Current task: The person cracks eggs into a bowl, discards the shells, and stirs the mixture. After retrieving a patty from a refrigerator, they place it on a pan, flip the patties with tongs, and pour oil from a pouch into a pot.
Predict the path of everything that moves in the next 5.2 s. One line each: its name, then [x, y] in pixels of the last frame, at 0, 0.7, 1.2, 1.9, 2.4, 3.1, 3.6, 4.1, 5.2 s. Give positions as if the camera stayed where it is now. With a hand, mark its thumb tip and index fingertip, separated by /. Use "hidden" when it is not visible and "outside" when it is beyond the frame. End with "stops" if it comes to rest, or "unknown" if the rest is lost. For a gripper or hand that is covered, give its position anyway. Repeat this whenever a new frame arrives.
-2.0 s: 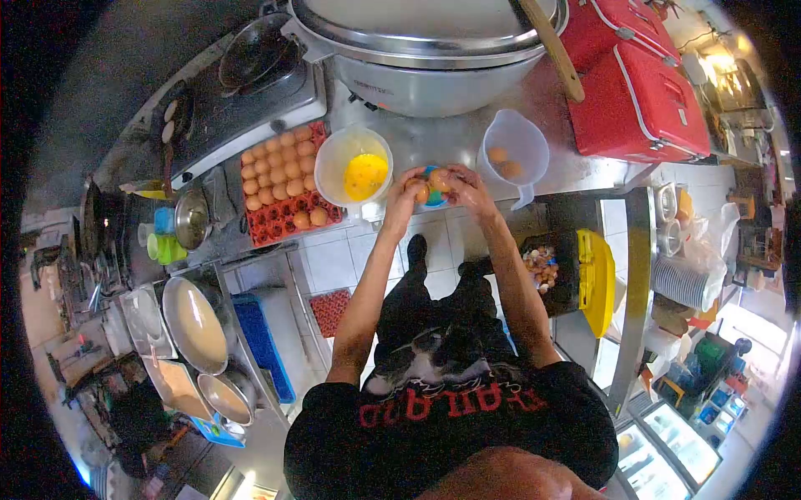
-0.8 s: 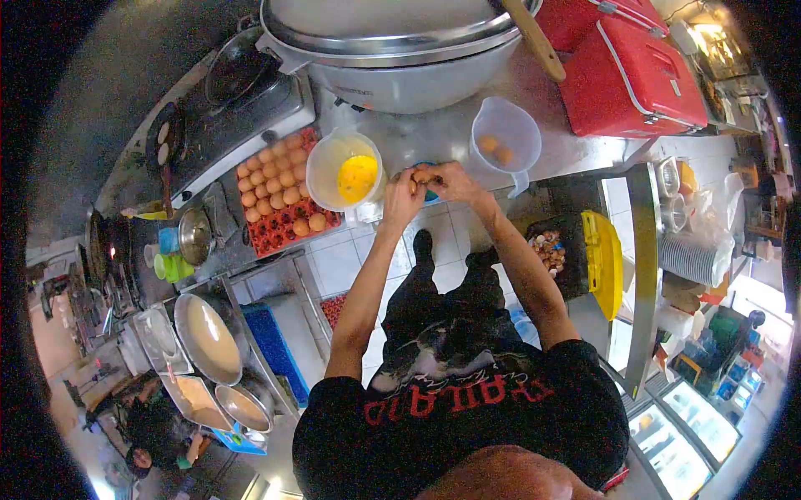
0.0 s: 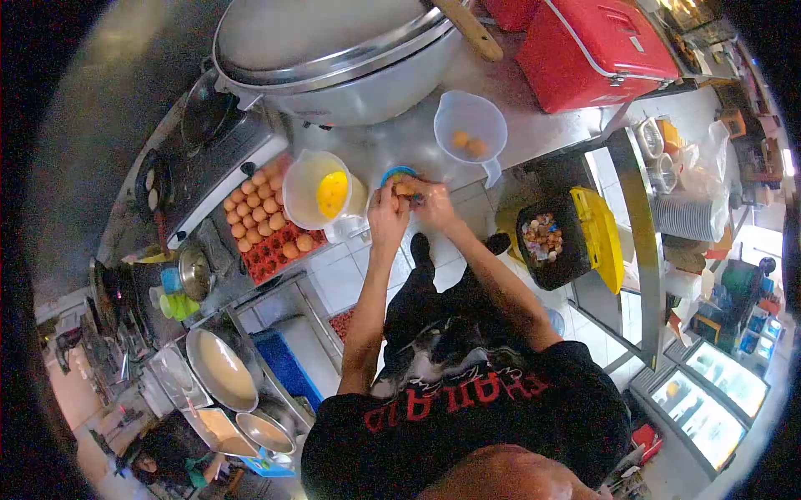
brown egg: [394, 203] [388, 240] [370, 279] [382, 273] [384, 258] [397, 188] [391, 190] [387, 190] [384, 193]
brown egg: [477, 147] [477, 147] hidden hidden [471, 142] [486, 138] [396, 180] [403, 177] [395, 181]
left hand: [403, 197]/[393, 177] [391, 228]/[389, 216] [362, 271]/[362, 261] [375, 264]/[375, 253] [378, 261]/[378, 239] [399, 193]/[391, 175] [393, 197]/[386, 173] [392, 193]/[384, 174] [392, 189]/[385, 181]
right hand: [409, 197]/[401, 174] [515, 146]/[514, 131] [463, 144]/[458, 138] [461, 139]/[457, 134] [464, 143]/[461, 139] [480, 133]/[484, 115] [395, 187]/[399, 165] [410, 167]/[403, 168] [402, 187]/[393, 174]

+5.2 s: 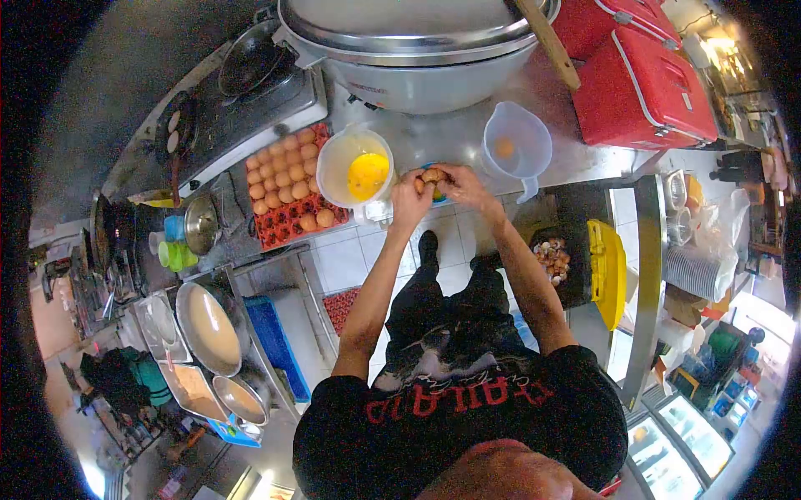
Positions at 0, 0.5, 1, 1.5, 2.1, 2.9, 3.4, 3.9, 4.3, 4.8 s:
small blue bowl: [434, 184] [434, 184] [434, 184] [434, 184] [425, 183] [422, 177] [419, 171] [426, 175] stops
brown egg: [419, 185] [416, 187] hidden hidden [352, 298] [348, 287] [366, 267] [413, 235] [406, 243] [441, 200]
brown egg: [434, 176] [436, 177] [473, 198] hidden hidden hidden hidden hidden hidden hidden
brown egg: [503, 147] [503, 147] [503, 147] [503, 147] [503, 147] [503, 147] [503, 147] [503, 147] [509, 146] [519, 144]
left hand: [429, 183]/[423, 174] [424, 184]/[420, 176] [473, 212]/[470, 190] [531, 260]/[532, 251] [341, 290]/[346, 283] [342, 292]/[341, 276] [359, 270]/[361, 257] [408, 238]/[410, 220] [403, 245]/[404, 227] [441, 204]/[441, 185]
right hand: [439, 184]/[432, 169] [448, 183]/[433, 162] [472, 210]/[476, 185] [593, 275]/[605, 271] [431, 204]/[430, 159] [352, 162]/[333, 151] [442, 187]/[442, 137] [508, 147]/[509, 139] [500, 151]/[496, 139] [513, 151]/[515, 144]

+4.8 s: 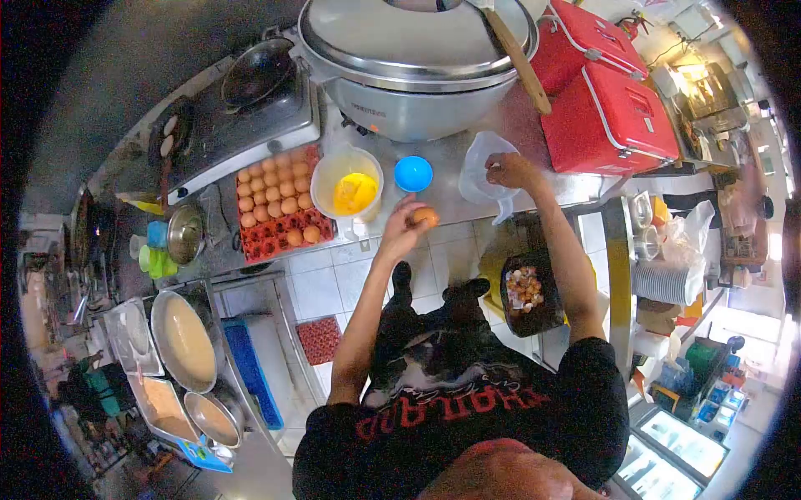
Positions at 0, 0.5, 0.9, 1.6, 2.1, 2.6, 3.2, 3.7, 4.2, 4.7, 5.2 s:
small blue bowl: [413, 174] [422, 190] [422, 209] [425, 180] stops
brown egg: [424, 217] [426, 222] [426, 243] [414, 198] [406, 190] [416, 208] [412, 194] [426, 171] [423, 181] [439, 209] hidden
brown egg: [496, 167] [516, 183] [516, 182] [481, 172] [425, 177] [425, 192] [429, 185] [460, 203] [493, 222] [525, 243] [585, 302]
left hand: [424, 221]/[425, 204] [423, 231]/[425, 216] [420, 255]/[424, 234] [418, 203]/[410, 187] [409, 196]/[404, 180] [415, 207]/[417, 201] [424, 191]/[416, 185] [425, 174]/[424, 165] [417, 186]/[413, 183] [443, 214]/[439, 201] [563, 286]/[560, 285]
right hand: [491, 175]/[492, 169] [512, 185]/[511, 178] [515, 186]/[514, 175] [481, 179]/[488, 162] [425, 180]/[428, 168] [426, 190]/[422, 181] [429, 191]/[427, 184] [435, 176]/[435, 163] [432, 191]/[427, 172] [533, 245]/[533, 238] [581, 292]/[590, 290]

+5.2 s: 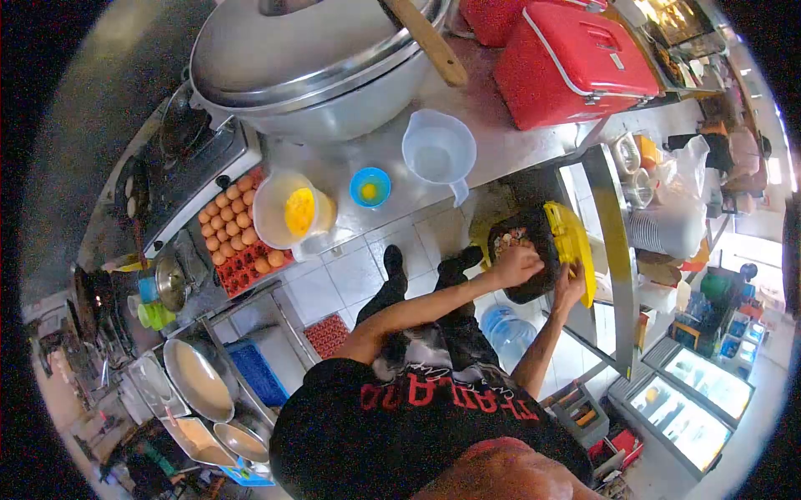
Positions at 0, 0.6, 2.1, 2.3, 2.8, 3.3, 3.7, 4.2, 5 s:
brown egg: [573, 271] [404, 226] [364, 189] [364, 186] [365, 186] [360, 180] [383, 196] hidden hidden
yellow trash bin lid: [571, 250] [571, 250] [571, 250] [571, 250] [571, 250] [571, 250] [571, 250] [565, 256] [534, 253]
left hand: [541, 264]/[539, 261] [380, 251]/[373, 238] [362, 196]/[356, 185] [362, 193]/[355, 182] [363, 192]/[357, 180] [356, 195]/[348, 176] [381, 209]/[373, 186] [449, 291]/[459, 262] [335, 313]/[331, 299]
right hand: [567, 261]/[577, 257] [402, 232]/[402, 212] [374, 191]/[367, 174] [375, 187]/[370, 172] [375, 185]/[370, 176] [374, 185]/[357, 173] [385, 208]/[387, 185] [525, 280]/[539, 272] [413, 298]/[415, 286]

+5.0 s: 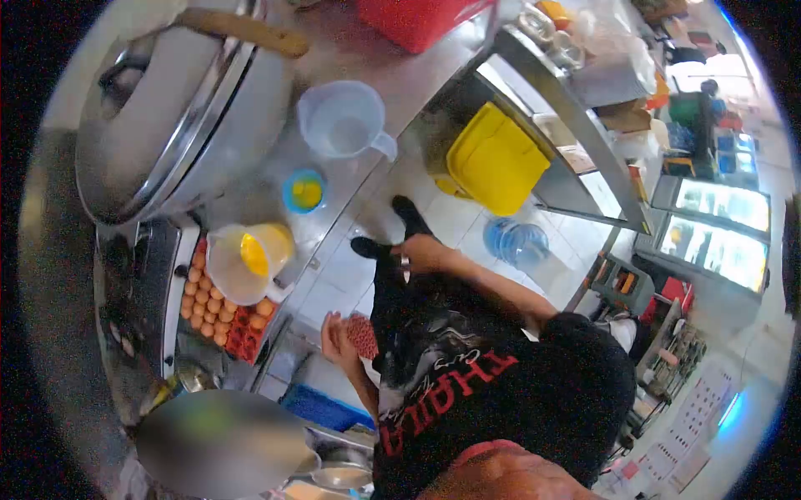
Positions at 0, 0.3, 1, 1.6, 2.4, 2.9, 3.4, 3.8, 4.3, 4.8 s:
metal tongs: hidden hidden hidden [178, 414] [121, 355] [115, 356] [123, 368] [125, 347] [127, 373] [126, 365]
round pale patty: [115, 330] [115, 330] [115, 330] [115, 330] [115, 330] [111, 354] [111, 392] stops
left hand: [341, 324]/[330, 314] [347, 321]/[326, 311] [248, 368]/[243, 375] [247, 393]/[240, 389] [241, 410]/[241, 405] [245, 410]/[244, 405] [253, 412]/[253, 407] [260, 416]/[261, 411] [269, 412]/[267, 408] [284, 417]/[284, 412]
right hand: [402, 268]/[398, 255] [431, 224]/[433, 216] [216, 397]/[203, 390] [170, 404]/[165, 391] [122, 347]/[118, 337] [121, 353]/[118, 346] [125, 363]/[123, 353] [130, 340]/[129, 329] [130, 367]/[128, 355] [133, 358]/[129, 348]

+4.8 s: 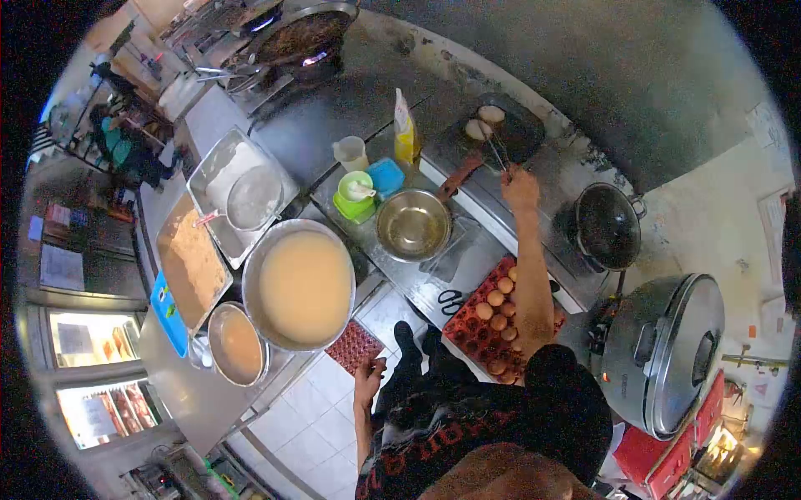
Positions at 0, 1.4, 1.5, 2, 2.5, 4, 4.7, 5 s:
steel refrigerator door with whiteboard: hidden hidden hidden hidden [104, 242] [104, 242] [57, 267] [58, 263]
left hand: [382, 362]/[379, 353] [342, 431]/[339, 426] [334, 447]/[330, 442] outside outside [83, 292]/[85, 289] [69, 235]/[66, 242] [70, 236]/[68, 243]
right hand: [503, 173]/[511, 171] [417, 268]/[428, 249] [417, 274]/[432, 255] [206, 465]/[200, 460] [170, 463]/[167, 459] [107, 291]/[109, 288] [90, 198]/[91, 197] [91, 204]/[91, 206]

